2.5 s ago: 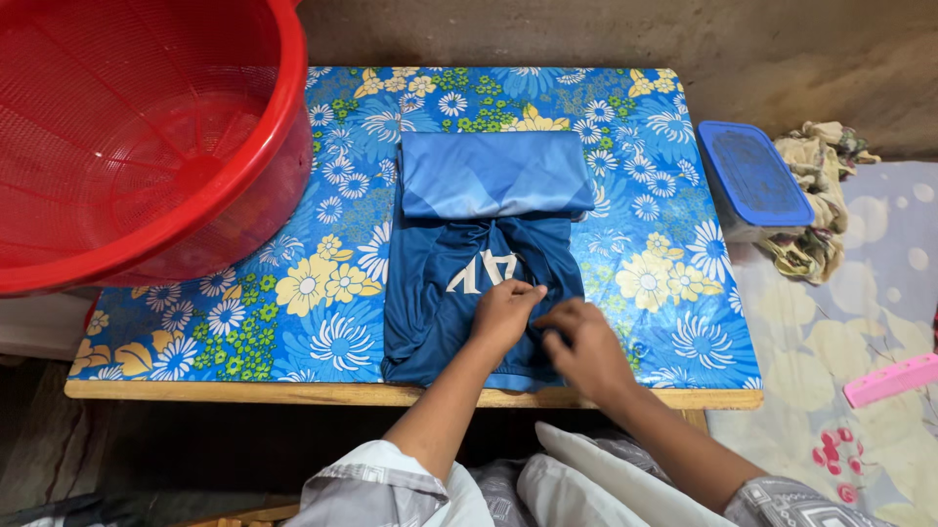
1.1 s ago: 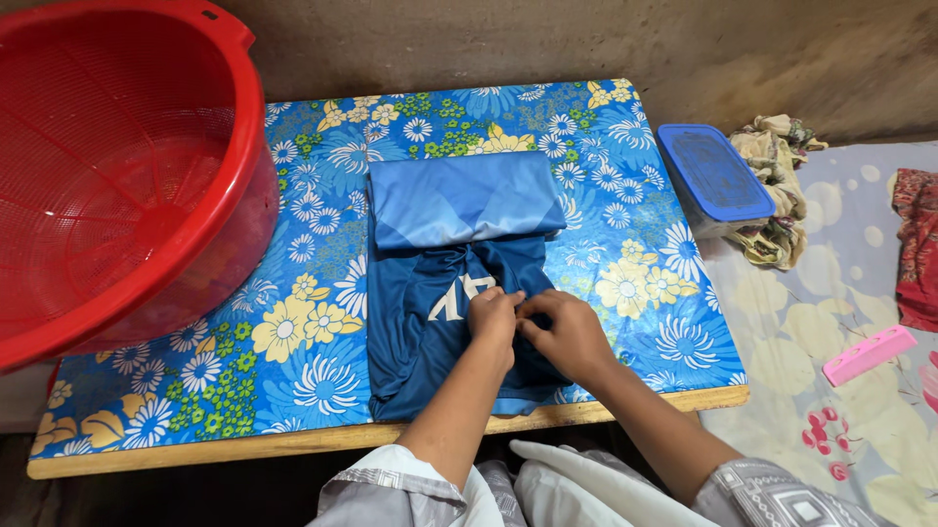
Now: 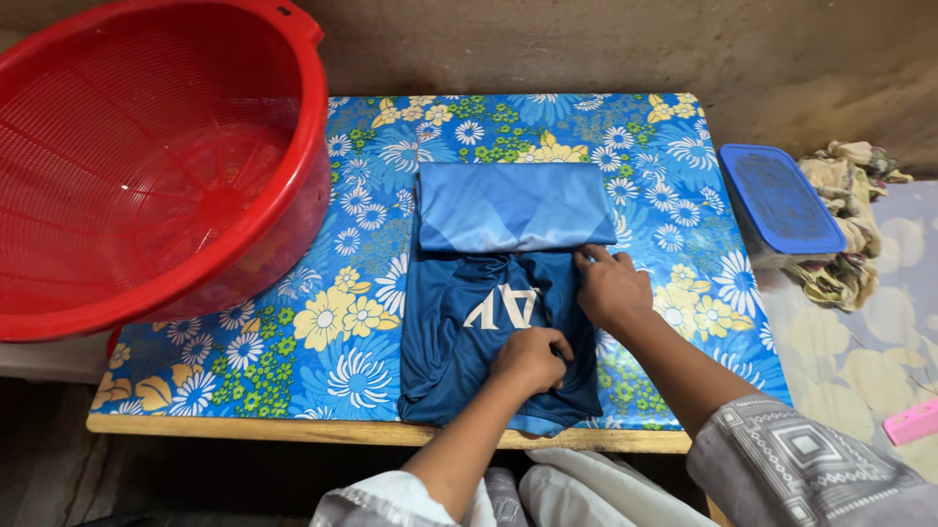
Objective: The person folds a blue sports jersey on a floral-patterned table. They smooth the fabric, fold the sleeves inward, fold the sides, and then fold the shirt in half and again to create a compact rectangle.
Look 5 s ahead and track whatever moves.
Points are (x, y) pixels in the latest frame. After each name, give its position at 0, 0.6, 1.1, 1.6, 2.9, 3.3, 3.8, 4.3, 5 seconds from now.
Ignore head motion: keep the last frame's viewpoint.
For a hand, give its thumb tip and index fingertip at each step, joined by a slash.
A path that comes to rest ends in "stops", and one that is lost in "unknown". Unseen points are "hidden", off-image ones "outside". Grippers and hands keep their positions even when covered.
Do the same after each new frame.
blue sports jersey: (506, 285) (520, 287) (511, 290) (509, 295) (507, 252) (503, 240) (505, 231) stops
left hand: (556, 382)/(567, 360) (446, 369)/(456, 331) (420, 379)/(417, 358) (440, 401)/(400, 375) (387, 263)/(403, 256) (413, 197)/(413, 211) (419, 173)/(408, 199) (417, 176)/(419, 198) (427, 266)/(409, 281)
right hand: (591, 287)/(578, 257) (516, 280)/(497, 256) (581, 318)/(573, 301) (582, 398)/(603, 406) (649, 259)/(620, 249) (610, 213)/(602, 191) (592, 174)/(601, 188) (583, 163)/(592, 185) (591, 246)/(609, 272)

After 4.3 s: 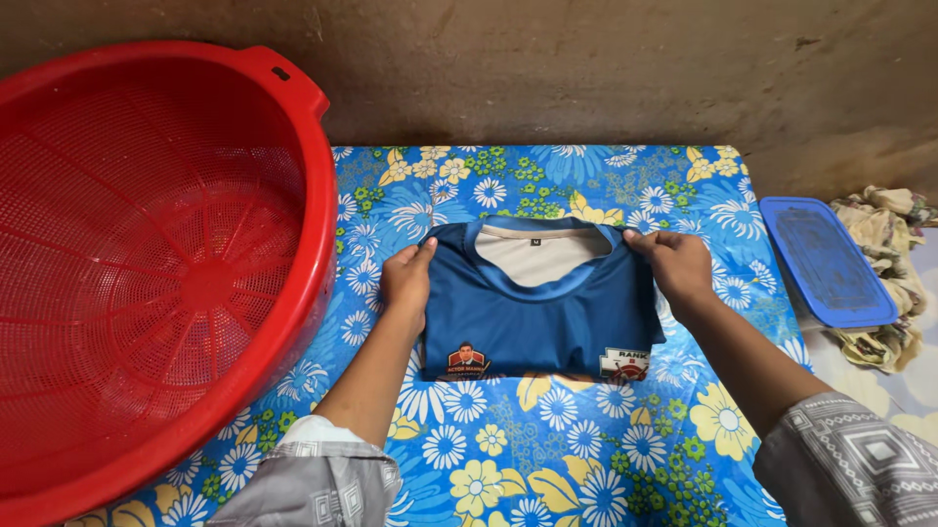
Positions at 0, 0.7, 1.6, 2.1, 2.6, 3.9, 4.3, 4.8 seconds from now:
blue sports jersey: (539, 305) (537, 315) (541, 330) (543, 326) (541, 339) (533, 352) (531, 349) (539, 348)
left hand: (433, 241)/(434, 263) (449, 360)/(427, 372) (441, 343)/(435, 360) (431, 347)/(434, 344) (439, 361)/(431, 374) (458, 341)/(417, 313) (589, 277)/(563, 279) (571, 267)/(568, 269)
right hand: (628, 235)/(636, 257) (638, 338)/(656, 364) (643, 338)/(662, 335) (663, 341)/(666, 339) (659, 340)/(651, 348) (626, 328)/(630, 316) (619, 300)/(608, 290) (625, 292)/(621, 292)

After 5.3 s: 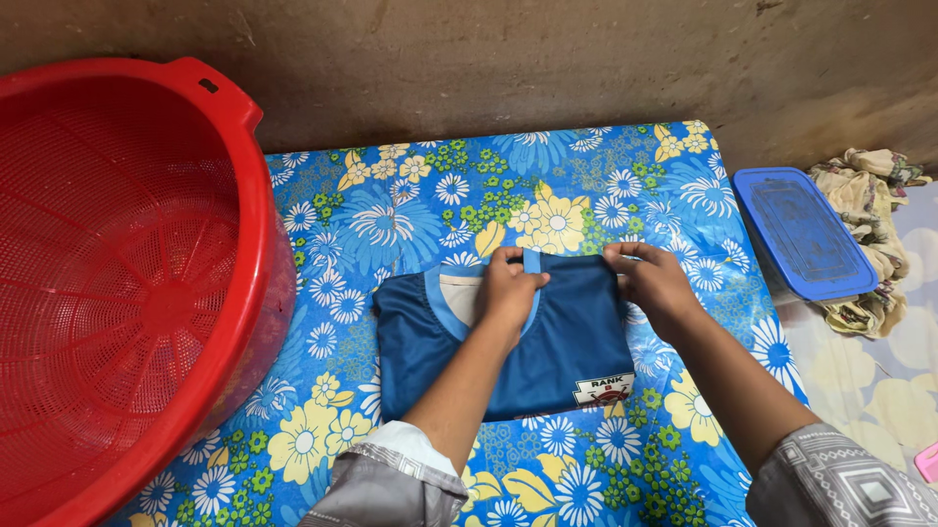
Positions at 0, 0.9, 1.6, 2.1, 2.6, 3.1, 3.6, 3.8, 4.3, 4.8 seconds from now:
left hand: (547, 278)/(523, 255) (386, 296)/(379, 292) (385, 269)/(370, 273) (486, 328)/(451, 277) (490, 335)/(466, 284) (491, 365)/(440, 302) (413, 301)/(372, 306) (407, 284)/(372, 280) (406, 270)/(387, 266) (411, 265)/(403, 263)
right hand: (609, 255)/(605, 254) (499, 281)/(496, 266) (412, 262)/(411, 258) (526, 309)/(530, 263) (505, 341)/(514, 288) (535, 361)/(536, 306) (584, 286)/(607, 266) (582, 268)/(593, 236) (577, 250)/(584, 244) (567, 246)/(574, 248)

